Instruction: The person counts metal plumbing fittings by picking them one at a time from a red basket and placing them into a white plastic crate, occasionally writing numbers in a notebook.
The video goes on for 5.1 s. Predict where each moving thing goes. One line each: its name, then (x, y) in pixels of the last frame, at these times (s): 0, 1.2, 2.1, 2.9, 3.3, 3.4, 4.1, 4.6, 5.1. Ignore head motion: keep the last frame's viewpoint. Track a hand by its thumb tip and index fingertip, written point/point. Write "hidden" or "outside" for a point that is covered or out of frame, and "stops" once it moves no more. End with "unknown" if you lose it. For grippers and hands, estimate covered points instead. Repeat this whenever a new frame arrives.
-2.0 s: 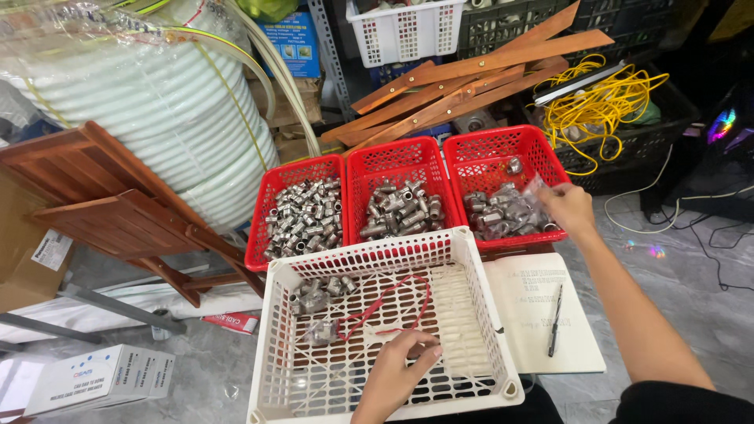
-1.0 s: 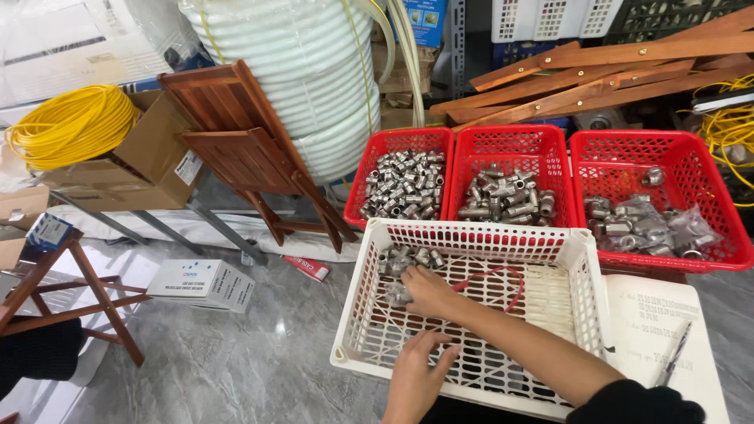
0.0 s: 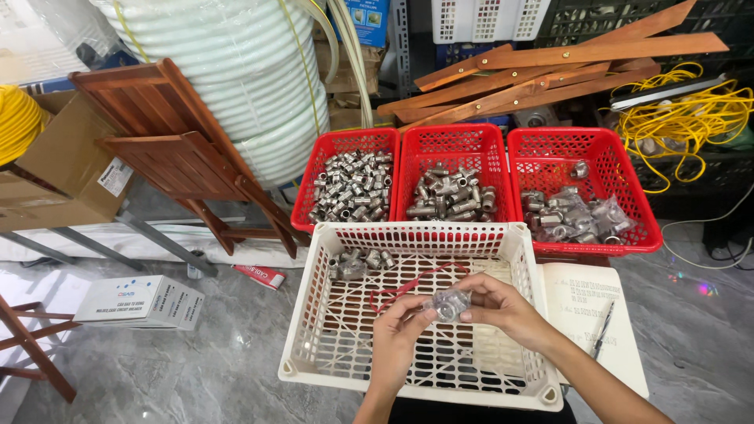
steel fitting in clear plastic bag: (449, 305) (453, 320) (458, 327) (460, 310) (469, 303) (469, 304) (460, 304) (453, 307) (459, 313)
left hand: (436, 313)/(438, 302) (436, 318)/(436, 314) (447, 318)/(445, 311) (444, 317)/(444, 294) (461, 326)/(444, 288) (468, 331)/(452, 289) (447, 310)/(447, 308) (441, 308)/(446, 297) (443, 303)/(441, 316)
right hand: (463, 319)/(455, 294) (465, 336)/(461, 310) (465, 347)/(458, 323) (481, 316)/(473, 299) (492, 293)/(479, 295) (491, 290)/(479, 296) (485, 302)/(463, 305) (476, 317)/(469, 300) (477, 310)/(469, 306)

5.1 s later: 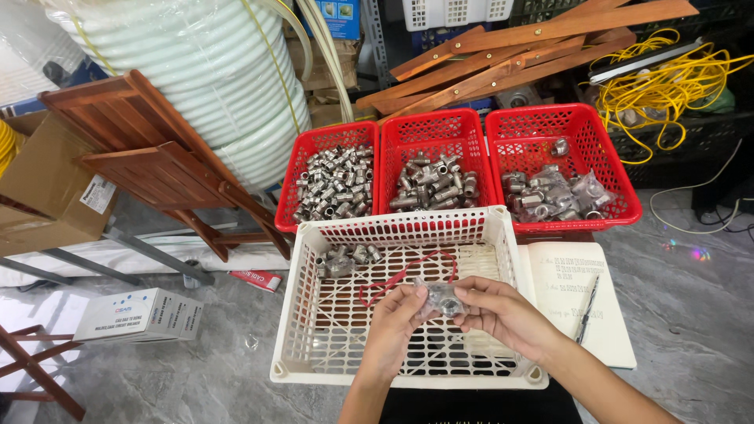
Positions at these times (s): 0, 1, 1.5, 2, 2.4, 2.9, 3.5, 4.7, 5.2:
steel fitting in clear plastic bag: (439, 302) (563, 195) (567, 201) stops
steel elbow fitting: (364, 254) (364, 254) (375, 261) (388, 270) (401, 278) (454, 308) stops
left hand: (425, 293)/(424, 306) (446, 330)/(444, 323) (445, 340)/(440, 329) (414, 331)/(411, 321) (398, 295)/(394, 274) (458, 323)/(452, 304) (446, 315)/(449, 293) (447, 314)/(452, 283) (452, 324)/(447, 299)
right hand: (459, 297)/(452, 293) (565, 193)/(582, 181) (374, 248)/(375, 253) (369, 251)/(377, 249) (413, 296)/(412, 279) (464, 311)/(463, 304) (460, 331)/(456, 300) (461, 330)/(457, 319) (462, 329)/(469, 311)

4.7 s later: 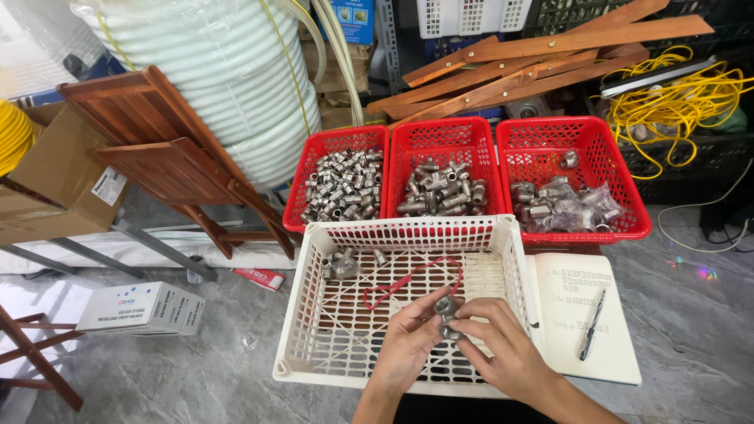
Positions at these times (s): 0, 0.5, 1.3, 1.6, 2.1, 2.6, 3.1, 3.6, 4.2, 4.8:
steel elbow fitting: (449, 318) (452, 315) (456, 310) (451, 306) (451, 313) (454, 318) (453, 318) (536, 215) (530, 196) hidden
left hand: (445, 321)/(452, 290) (450, 331)/(446, 306) (447, 325)/(446, 301) (453, 328)/(446, 298) (449, 329)/(444, 300) (448, 330)/(444, 309) (445, 329)/(444, 314) (465, 341)/(467, 329) (457, 349)/(460, 336) (420, 357)/(421, 347)
right hand: (459, 338)/(455, 326) (460, 337)/(467, 319) (480, 305)/(461, 307) (474, 309)/(465, 314) (471, 324)/(465, 318) (460, 338)/(458, 316) (467, 326)/(452, 313) (547, 225)/(544, 213) (523, 196)/(531, 182) (350, 276)/(342, 258)

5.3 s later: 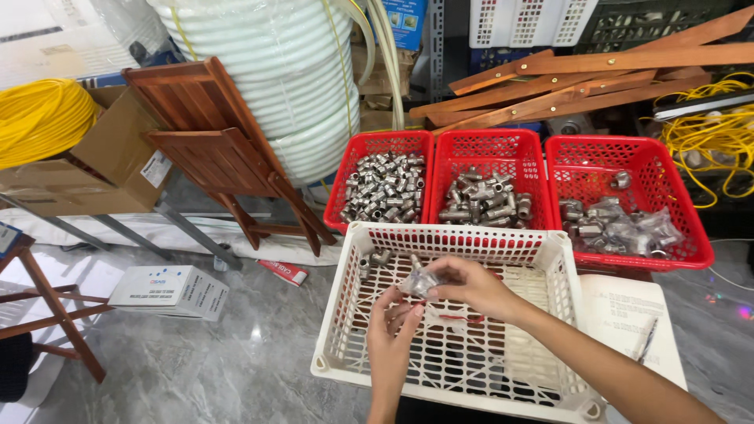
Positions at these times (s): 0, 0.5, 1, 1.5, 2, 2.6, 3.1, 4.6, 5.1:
steel fitting in clear plastic bag: (419, 283) (494, 320) (503, 322) (509, 330) (507, 323) (508, 323) (506, 320) (507, 339) (503, 335)
left hand: (420, 313)/(400, 289) (497, 337)/(489, 311) (498, 341)/(493, 310) (499, 339)/(501, 311) (496, 341)/(492, 316) (500, 344)/(495, 316) (491, 336)/(488, 328) (482, 330)/(487, 334) (491, 338)/(503, 330)
right hand: (431, 297)/(422, 278) (505, 328)/(498, 308) (509, 338)/(505, 310) (517, 348)/(517, 321) (519, 334)/(518, 317) (527, 313)/(507, 312) (524, 331)/(506, 320) (525, 323)/(507, 358) (523, 320)/(531, 376)

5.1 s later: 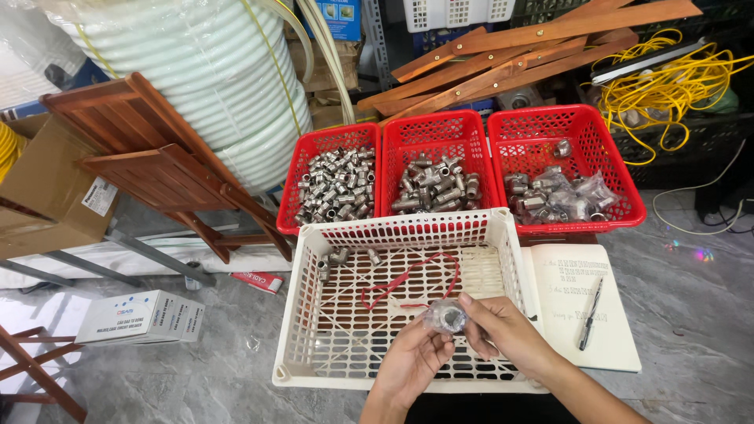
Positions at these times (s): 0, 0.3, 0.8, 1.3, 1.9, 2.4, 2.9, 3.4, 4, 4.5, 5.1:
steel fitting in clear plastic bag: (445, 317) (452, 308) (441, 304) (443, 311) (540, 189) hidden hidden hidden hidden hidden hidden
steel elbow fitting: (339, 256) (339, 256) (339, 256) (339, 256) (339, 256) (339, 256) (360, 258) (387, 261) (460, 307) stops
left hand: (440, 320)/(452, 311) (430, 319)/(443, 303) (429, 313)/(432, 310) (433, 315)/(434, 318) (461, 335)/(462, 325) (438, 339)/(438, 330) (416, 352)/(417, 341) (382, 299)/(374, 275) (461, 322)/(457, 301) (446, 329)/(447, 300) (445, 319)/(452, 293)
right hand: (463, 299)/(476, 352) (467, 294)/(491, 333) (465, 313)/(455, 292) (465, 314)/(454, 297) (535, 195)/(547, 180) (394, 204)/(389, 197) (345, 263)/(335, 251) (387, 279)/(373, 253) (465, 317)/(456, 296) (464, 327)/(451, 297) (465, 333)/(458, 305)

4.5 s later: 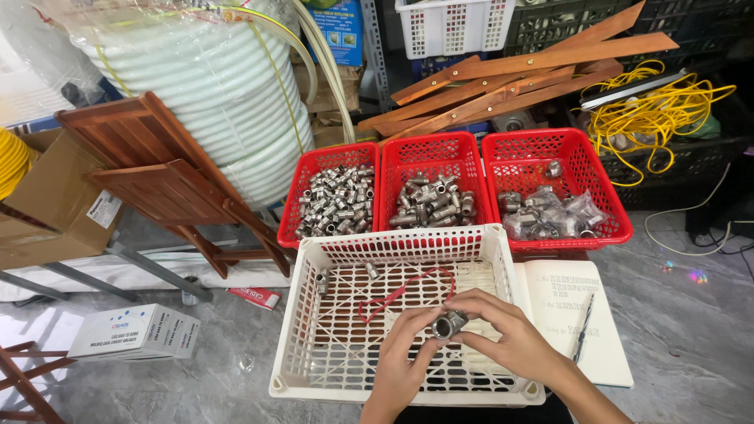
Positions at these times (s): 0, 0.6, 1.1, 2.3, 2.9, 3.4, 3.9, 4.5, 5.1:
steel elbow fitting: (449, 324) (451, 323) (454, 323) (449, 319) (448, 310) (447, 317) (454, 323) (480, 310) (579, 201)
left hand: (441, 340)/(442, 312) (440, 331)/(447, 305) (443, 328)/(451, 304) (444, 326)/(445, 306) (438, 318)/(437, 306) (450, 333)/(445, 304) (449, 331)/(449, 306) (469, 337)/(466, 316) (495, 361)/(500, 353)
right hand: (458, 339)/(446, 309) (459, 345)/(452, 316) (461, 344)/(455, 318) (464, 319)/(454, 321) (462, 320)/(454, 305) (465, 329)/(457, 314) (455, 343)/(459, 325) (496, 304)/(482, 299) (568, 200)/(577, 209)

